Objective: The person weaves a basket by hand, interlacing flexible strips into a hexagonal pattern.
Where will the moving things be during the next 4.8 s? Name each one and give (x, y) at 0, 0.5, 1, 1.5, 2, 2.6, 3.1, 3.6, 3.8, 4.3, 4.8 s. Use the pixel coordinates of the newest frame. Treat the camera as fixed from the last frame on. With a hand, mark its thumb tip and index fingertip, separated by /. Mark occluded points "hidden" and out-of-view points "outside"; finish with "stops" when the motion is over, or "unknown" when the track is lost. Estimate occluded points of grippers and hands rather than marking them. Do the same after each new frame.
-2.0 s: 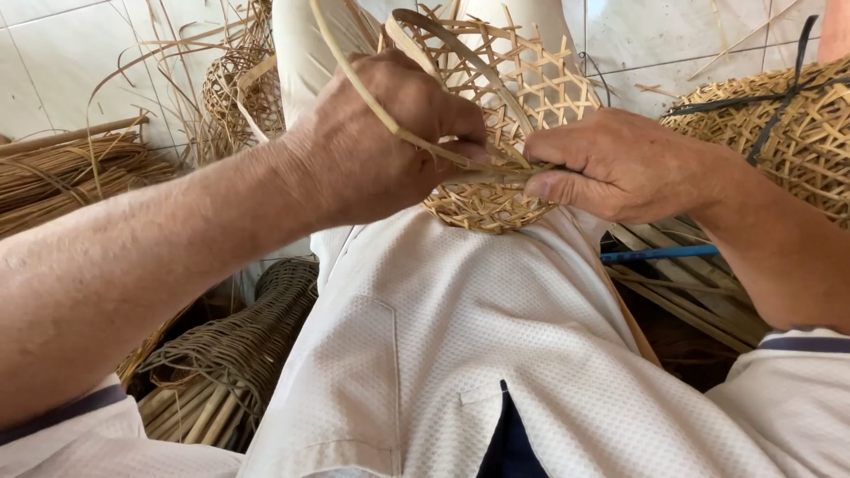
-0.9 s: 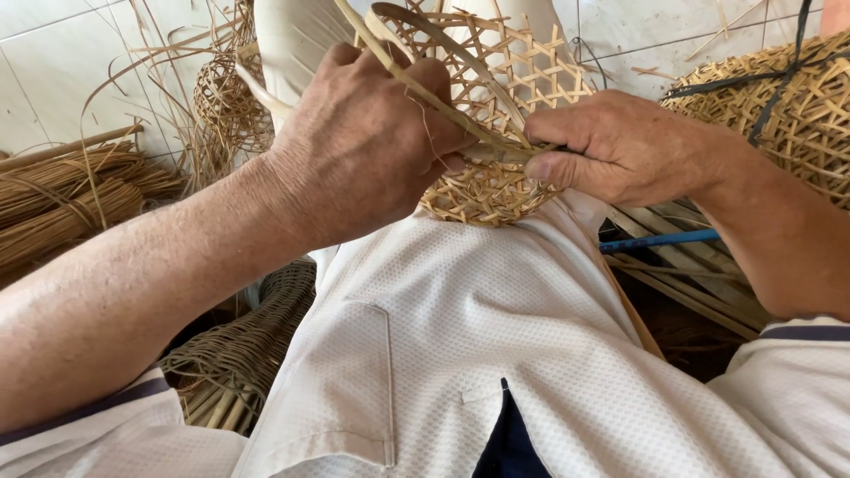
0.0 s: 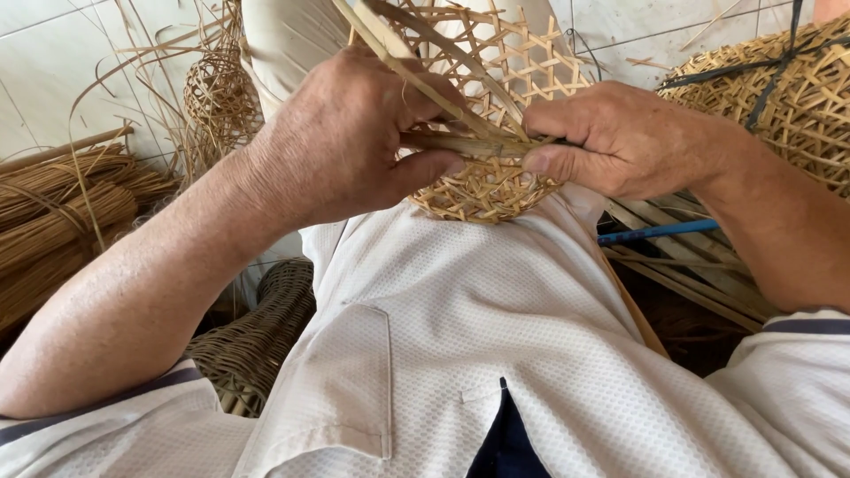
small hexagonal-weave basket: (481, 117) (500, 94) (506, 91) (496, 99) (490, 97) (488, 97) (494, 99) stops
long thin bamboo strip: (388, 60) (405, 52) (391, 83) (389, 78) (382, 66) (391, 75) (409, 38) (405, 38) (403, 36) (396, 46) (405, 32)
left hand: (455, 160)/(462, 121) (471, 161)/(536, 86) (491, 151)/(523, 123) (481, 160)/(507, 139) (467, 154)/(472, 117) (478, 152)/(487, 85) (481, 140)/(485, 68) (477, 147)/(474, 79) (474, 149)/(469, 83) (480, 155)/(457, 108) (485, 132)/(464, 100)

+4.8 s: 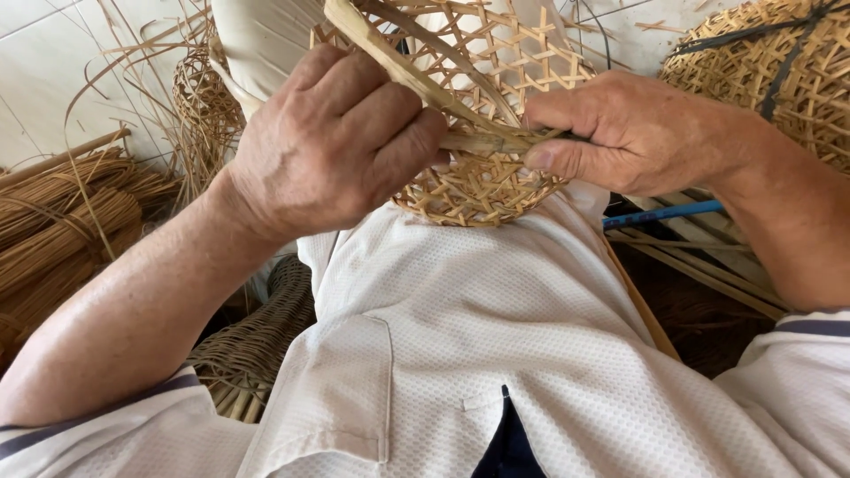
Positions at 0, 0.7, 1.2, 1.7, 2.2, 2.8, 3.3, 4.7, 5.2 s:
small hexagonal-weave basket: (471, 110) (473, 118) (466, 121) (465, 126) (461, 130) (453, 110) (471, 92) (484, 95) (491, 92)
long thin bamboo strip: (365, 40) (357, 52) (365, 32) (397, 55) (358, 51) (348, 58) (331, 106) (351, 63) (351, 63)
left hand: (457, 151)/(433, 115) (447, 167)/(445, 127) (431, 148)/(461, 114) (434, 151)/(484, 109) (506, 182)/(472, 98) (439, 177)/(479, 111) (457, 196)/(514, 122) (468, 136)/(481, 151) (478, 144)/(499, 147)
right hand: (534, 163)/(571, 156) (530, 167)/(569, 160) (520, 159)/(568, 149) (520, 153)/(574, 145) (519, 157)/(558, 157) (508, 187)/(544, 178) (518, 194)/(539, 176) (511, 200)/(545, 183) (520, 194)/(546, 178)

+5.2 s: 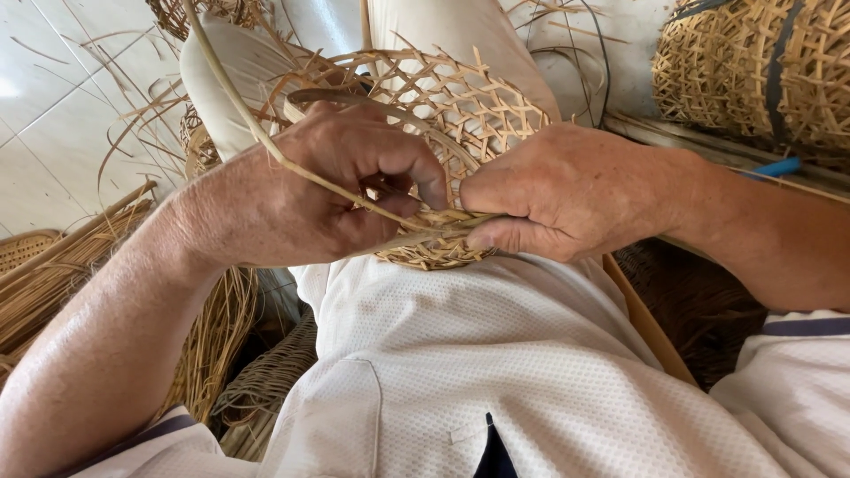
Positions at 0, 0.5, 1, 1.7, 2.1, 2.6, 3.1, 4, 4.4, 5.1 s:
small hexagonal-weave basket: (428, 157) (428, 158) (428, 162) (431, 163) (427, 168) (408, 179) (405, 186) (406, 189) stops
long thin bamboo strip: (284, 161) (272, 210) (280, 199) (282, 204) (286, 188) (301, 179) (330, 140) (311, 138) (335, 102) (303, 127)
left hand: (417, 216)/(436, 217) (417, 228)/(447, 210) (431, 229)/(443, 222) (431, 230)/(442, 218) (427, 227)/(437, 221) (381, 264)/(403, 203) (391, 237)/(376, 173) (377, 225)/(376, 196) (450, 260)/(421, 194) (483, 266)/(438, 196)
right hand: (476, 247)/(507, 222) (475, 238)/(512, 214) (478, 236)/(512, 210) (480, 230)/(513, 207) (474, 228)/(515, 211) (477, 215)/(527, 203) (485, 211)/(523, 204) (482, 208)/(521, 204) (487, 204)/(497, 197) (483, 231)/(513, 229)

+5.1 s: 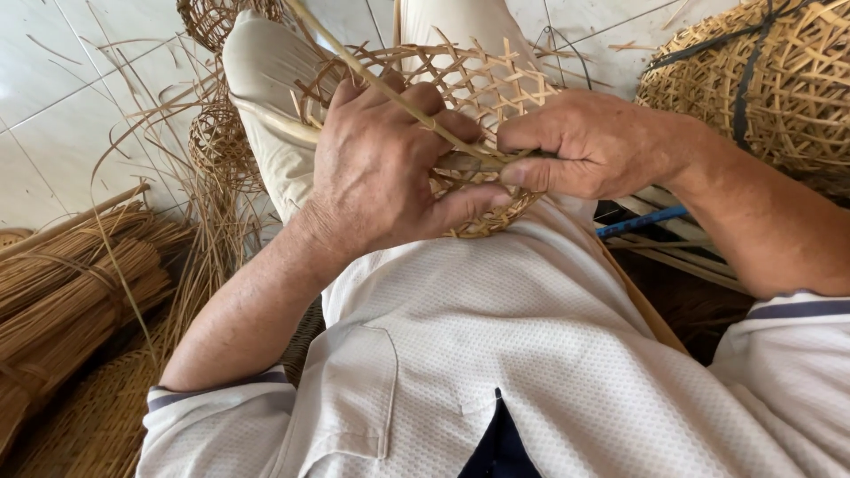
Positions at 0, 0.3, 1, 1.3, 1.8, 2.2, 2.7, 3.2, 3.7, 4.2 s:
small hexagonal-weave basket: (449, 138) (447, 141) (437, 163) (433, 162) (435, 161) (444, 156) (449, 157) (431, 158) (418, 167) (415, 169)
long thin bamboo strip: (361, 70) (356, 64) (299, 108) (295, 101) (392, 36) (396, 31) outside (318, 90) (385, 45) (393, 51)
left hand: (515, 199)/(472, 144) (493, 147)/(450, 161) (439, 127)/(404, 170) (439, 124)/(417, 148) (467, 157)/(431, 141) (454, 132)/(413, 148) (466, 94)/(448, 104) (428, 125)/(415, 137) (428, 139)/(430, 134) (391, 168)/(407, 123)
right hand: (509, 181)/(531, 187) (500, 173)/(543, 163) (493, 124)/(475, 140) (477, 158)/(477, 142) (488, 135)/(484, 137) (481, 125)/(493, 141) (493, 119)/(482, 137) (500, 184)/(480, 133) (479, 147)/(493, 151) (480, 145)/(497, 150)

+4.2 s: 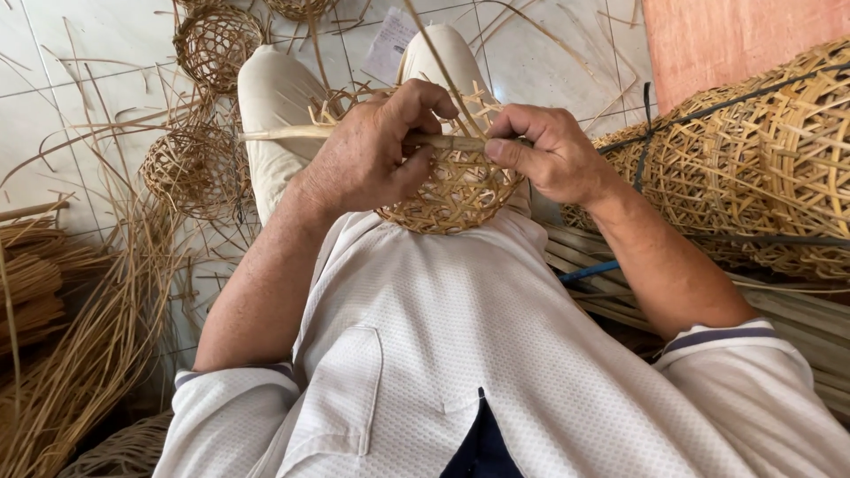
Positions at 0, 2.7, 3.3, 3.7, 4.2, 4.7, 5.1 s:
long thin bamboo strip: (438, 64) hidden hidden (472, 41) (445, 29) (413, 69) (421, 70)
left hand: (421, 151)/(447, 111) (474, 126)/(449, 126) (473, 122)/(460, 114) (471, 120)/(461, 115) (469, 111)/(458, 114) (467, 111)/(456, 106) (473, 115)/(453, 108)

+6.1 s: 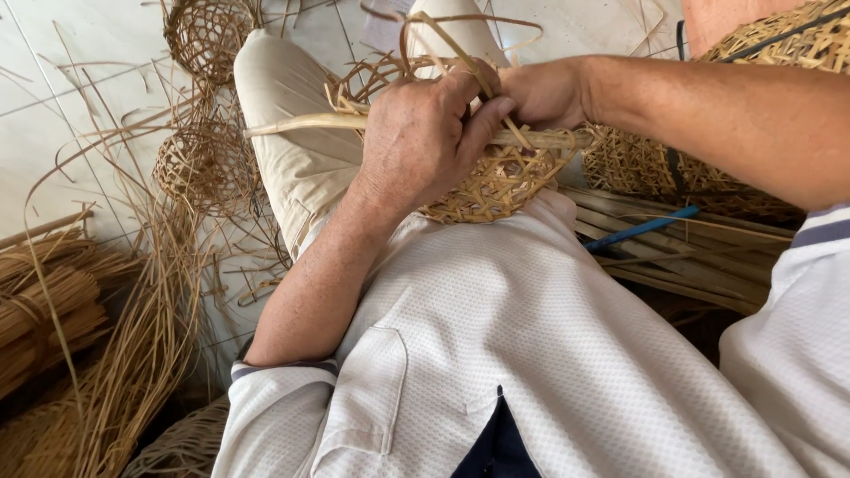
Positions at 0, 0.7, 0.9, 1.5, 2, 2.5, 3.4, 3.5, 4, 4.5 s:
small hexagonal-weave basket: (471, 146) (469, 143) (461, 146) (419, 125) (426, 117) (420, 124) (420, 124) (418, 126) (408, 130) (265, 30)
long thin bamboo strip: (449, 40) (447, 27) (441, 25) (384, 26) (496, 187) (488, 185) (509, 181) (517, 191) (646, 218) (520, 156)
left hand: (509, 100)/(465, 105) (500, 91)/(481, 80) (492, 88)/(471, 78) (451, 64)/(423, 63) (456, 75)/(421, 82) (440, 150)/(446, 98) (446, 124)/(459, 94) (441, 123)/(454, 93) (440, 115)/(440, 101) outside
right hand: (473, 135)/(479, 155) (528, 165)/(461, 163) (482, 175)/(470, 152) (476, 131)/(503, 142) (484, 116)/(481, 83) (465, 118)/(474, 122) (484, 191)/(491, 164) (515, 224)/(519, 203) (768, 284)/(732, 312) (610, 303)/(590, 275)

